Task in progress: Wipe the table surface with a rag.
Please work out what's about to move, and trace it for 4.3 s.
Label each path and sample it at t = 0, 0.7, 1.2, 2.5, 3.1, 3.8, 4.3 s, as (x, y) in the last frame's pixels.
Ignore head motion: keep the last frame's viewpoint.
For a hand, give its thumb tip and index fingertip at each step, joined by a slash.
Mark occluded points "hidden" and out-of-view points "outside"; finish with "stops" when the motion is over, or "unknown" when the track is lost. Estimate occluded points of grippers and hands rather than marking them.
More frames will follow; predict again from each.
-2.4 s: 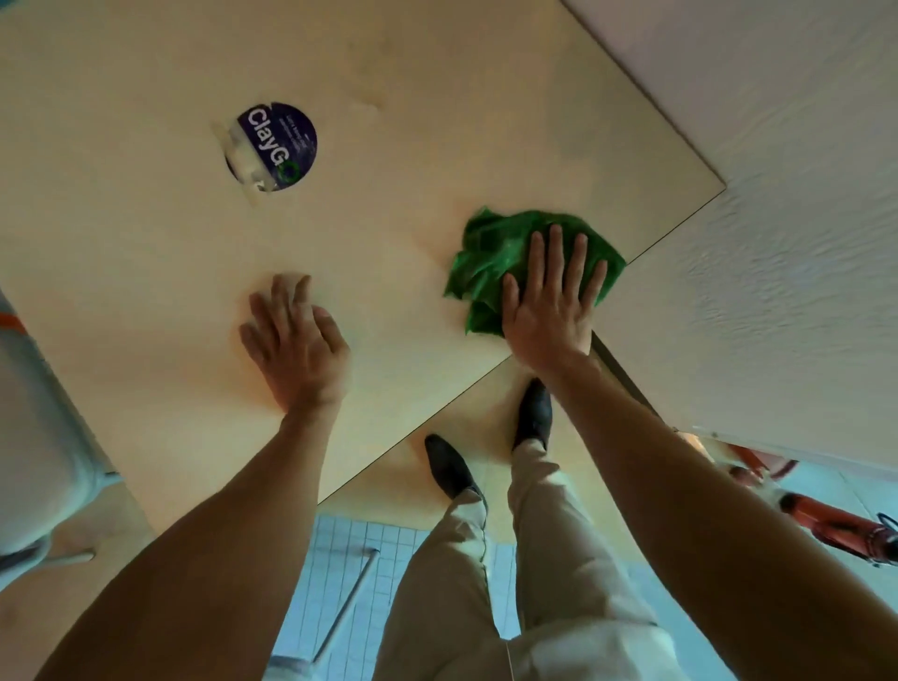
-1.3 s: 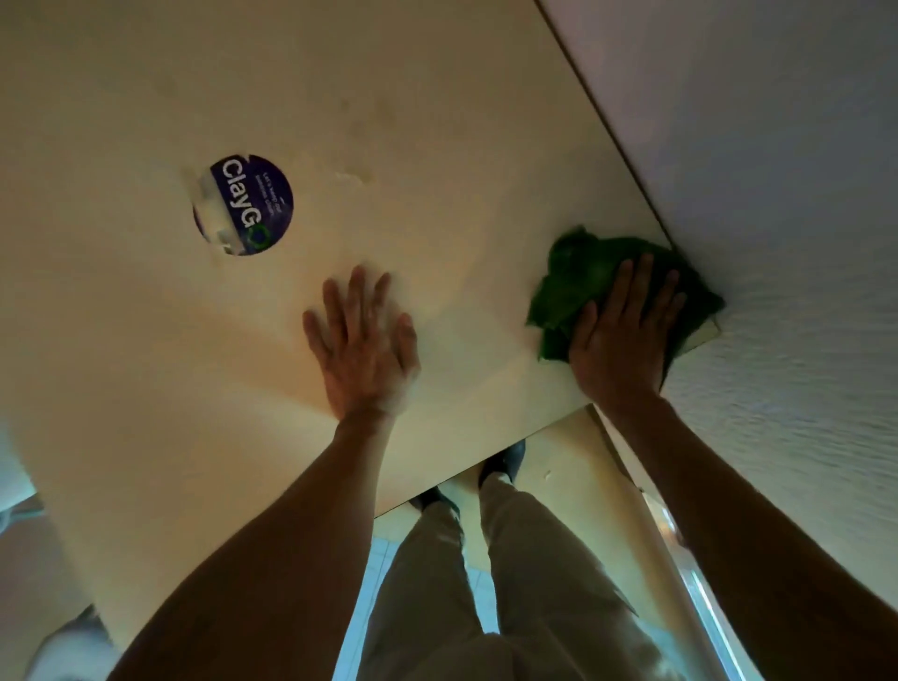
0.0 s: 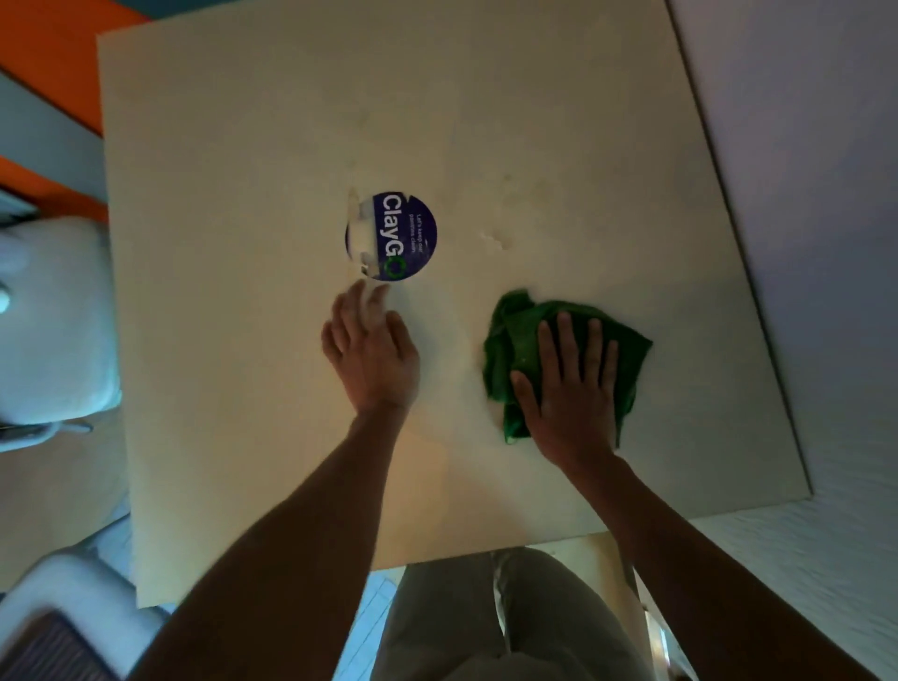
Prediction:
green rag: (561, 365) (524, 188) (515, 177) (415, 192) (466, 176) (401, 135) (389, 122)
left hand: (392, 322)/(381, 292) (332, 243)/(313, 216) (336, 238)/(315, 214) (331, 242)/(309, 217) (320, 198)/(310, 186) (296, 139)/(282, 116) (297, 135)/(283, 112)
right hand: (518, 373)/(552, 327) (479, 187)/(523, 157) (479, 178)/(508, 147) (377, 189)/(412, 159) (432, 177)/(466, 147) (358, 151)/(392, 106) (349, 140)/(378, 95)

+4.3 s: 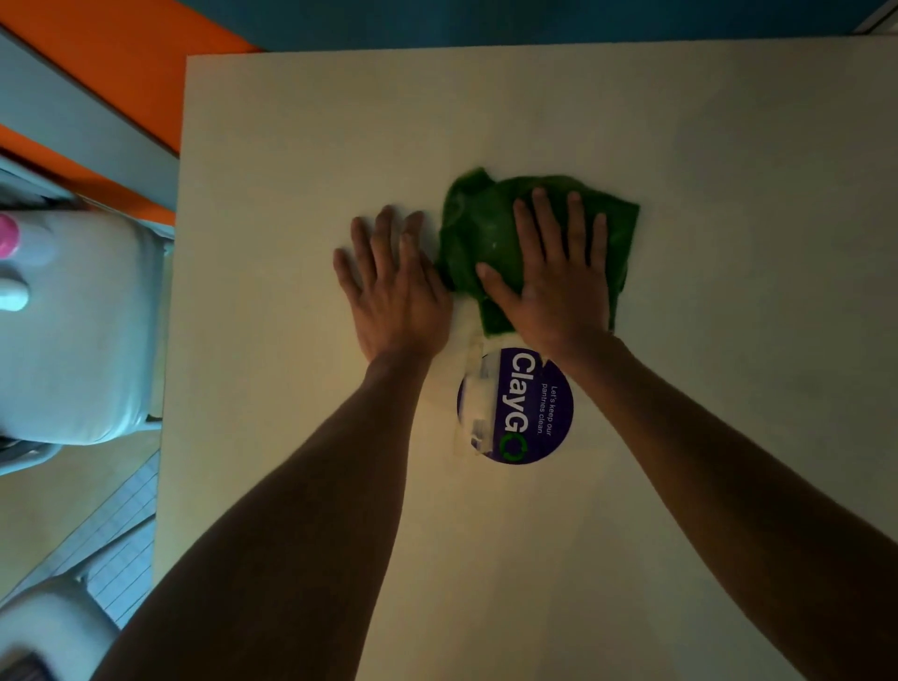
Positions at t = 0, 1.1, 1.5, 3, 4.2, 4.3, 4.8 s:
green rag: (537, 253) (498, 142) (482, 124) (561, 165) (758, 257) (778, 217) (799, 308)
left hand: (426, 257)/(408, 214) (377, 159)/(360, 115) (374, 159)/(357, 116) (487, 222)/(467, 176) (627, 183)/(596, 140) (635, 188)/(601, 141) (638, 187)/(608, 141)
right hand: (485, 269)/(527, 211) (449, 152)/(477, 101) (433, 123)/(463, 76) (525, 177)/(535, 131) (718, 250)/(755, 207) (735, 212)/(771, 170) (754, 307)/(799, 267)

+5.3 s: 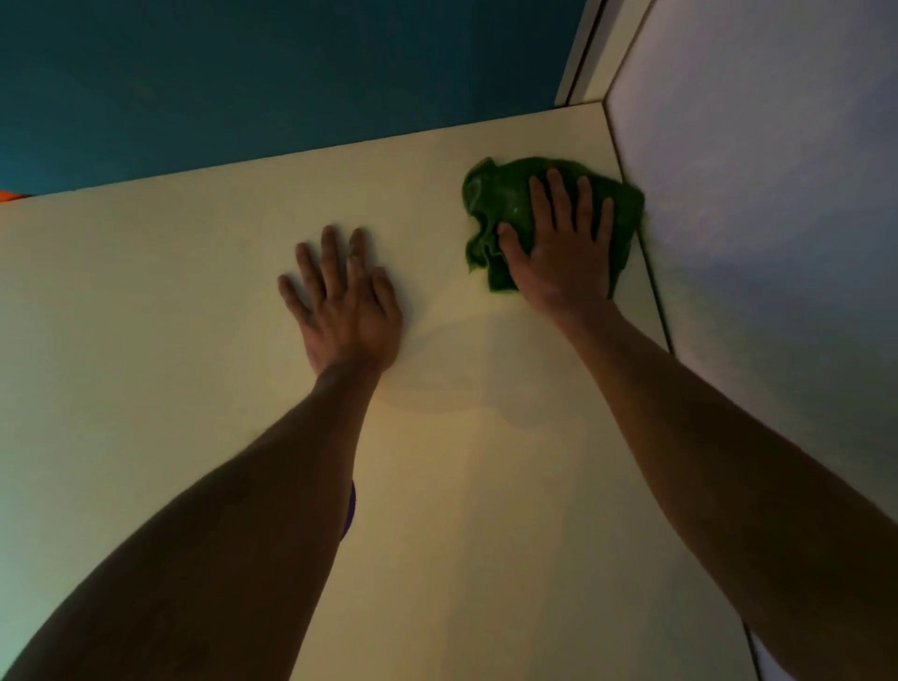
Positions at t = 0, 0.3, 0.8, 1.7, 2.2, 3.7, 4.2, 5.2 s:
green rag: (551, 225) (525, 269) (455, 246) (555, 175) (564, 308) (593, 560) (576, 578) (643, 622)
left hand: (378, 270)/(351, 230) (376, 270)/(349, 230) (375, 272)/(348, 229) (375, 269)/(348, 228) (376, 269)/(352, 230) (443, 494)/(414, 442) stops
right hand: (508, 227)/(541, 188) (483, 277)/(520, 236) (413, 263)/(435, 213) (517, 182)/(552, 141) (519, 309)/(551, 264) (541, 558)/(586, 498) (524, 586)/(577, 529) (590, 607)/(647, 571)

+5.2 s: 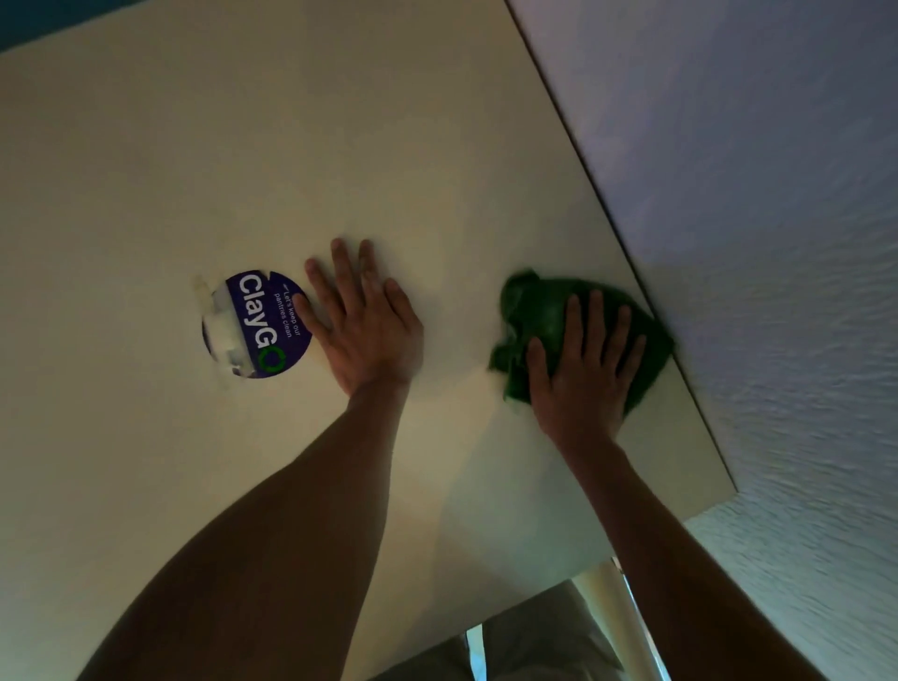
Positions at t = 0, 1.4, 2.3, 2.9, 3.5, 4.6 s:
green rag: (579, 341) (668, 493) (663, 463) (658, 527) outside outside
left hand: (384, 284)/(355, 246) (457, 412)/(431, 366) (594, 400)/(595, 344) (557, 453)/(543, 413) (373, 658)/(370, 605) outside
right hand: (535, 343)/(577, 307) (606, 464)/(640, 417) (614, 414)/(638, 355) (625, 421)/(622, 417) (459, 540)/(442, 523) outside

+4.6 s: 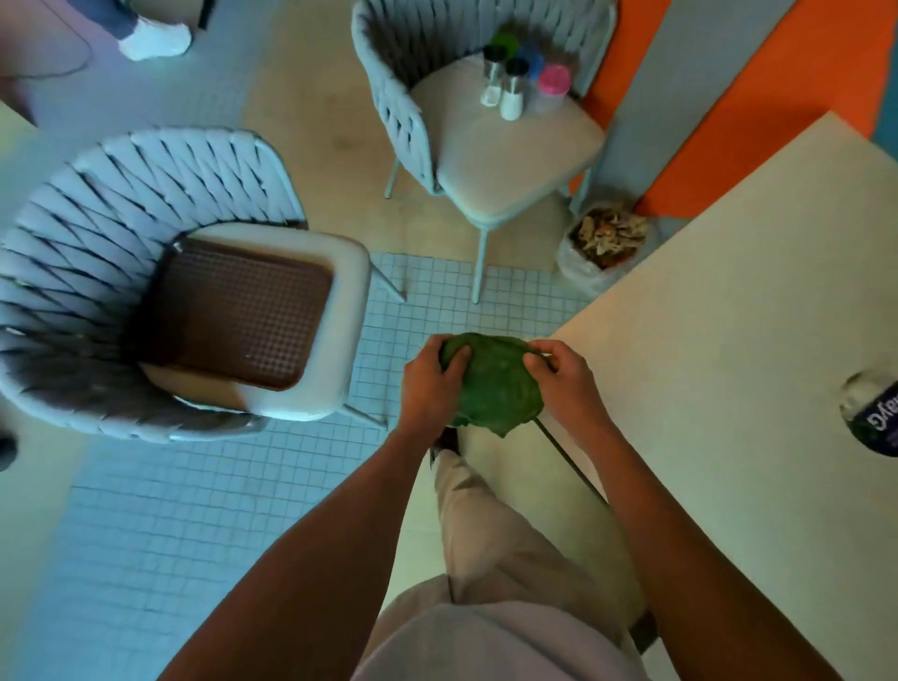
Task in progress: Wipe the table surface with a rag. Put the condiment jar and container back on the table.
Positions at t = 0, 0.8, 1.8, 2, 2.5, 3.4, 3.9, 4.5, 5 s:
green rag: (492, 381) (267, 277) (262, 290) (261, 287) (276, 274) hidden hidden hidden hidden
left hand: (466, 346)/(460, 341) (271, 292)/(269, 294) (265, 304)/(260, 288) (281, 307)/(278, 287) (412, 295)/(415, 284) (544, 186)/(551, 173) (542, 50)/(553, 37) (504, 28)/(502, 0) (498, 68)/(487, 39)
right hand: (530, 357)/(527, 350) (318, 299)/(314, 286) (298, 299)/(302, 289) (318, 301)/(325, 292) (443, 281)/(455, 268) (582, 201)/(600, 193) (574, 79)/(596, 73) (549, 26)/(574, 9) (530, 57)/(552, 38)

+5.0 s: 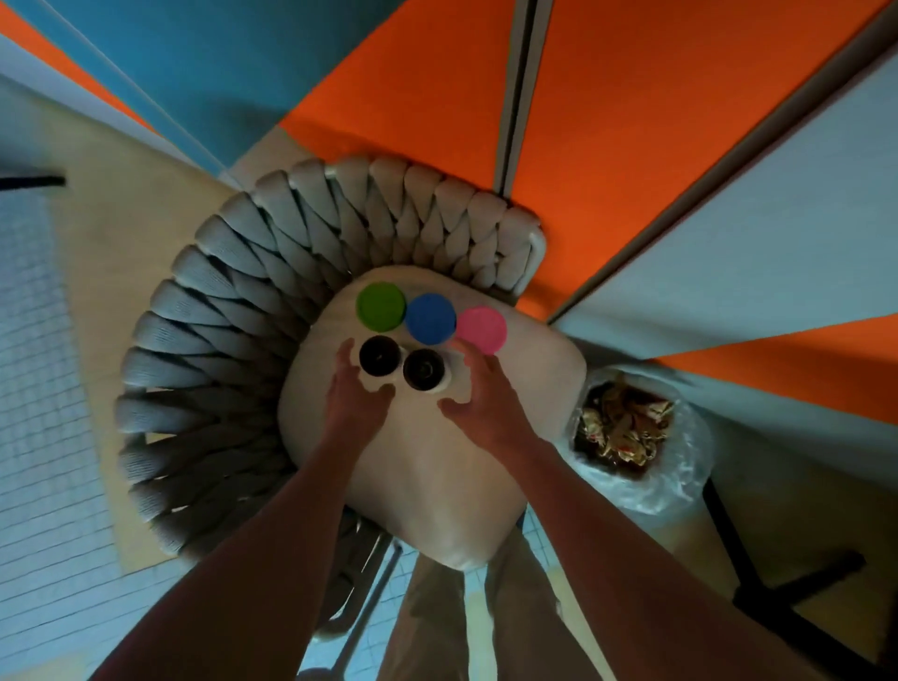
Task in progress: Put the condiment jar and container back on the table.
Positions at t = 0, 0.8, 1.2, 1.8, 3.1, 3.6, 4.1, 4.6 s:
black-topped steel grinder with white base: (427, 371) (436, 372) (492, 410) (676, 564) outside outside outside outside
black-topped steel grinder with clear base: (380, 359) (384, 360) (405, 386) (559, 476) outside outside outside outside
left hand: (392, 389)/(350, 342) (407, 376)/(379, 354) (425, 408)/(397, 386) (594, 546)/(561, 461) outside outside outside outside
right hand: (441, 401)/(457, 338) (423, 394)/(437, 356) (469, 433)/(495, 393) (632, 596)/(693, 557) outside unknown

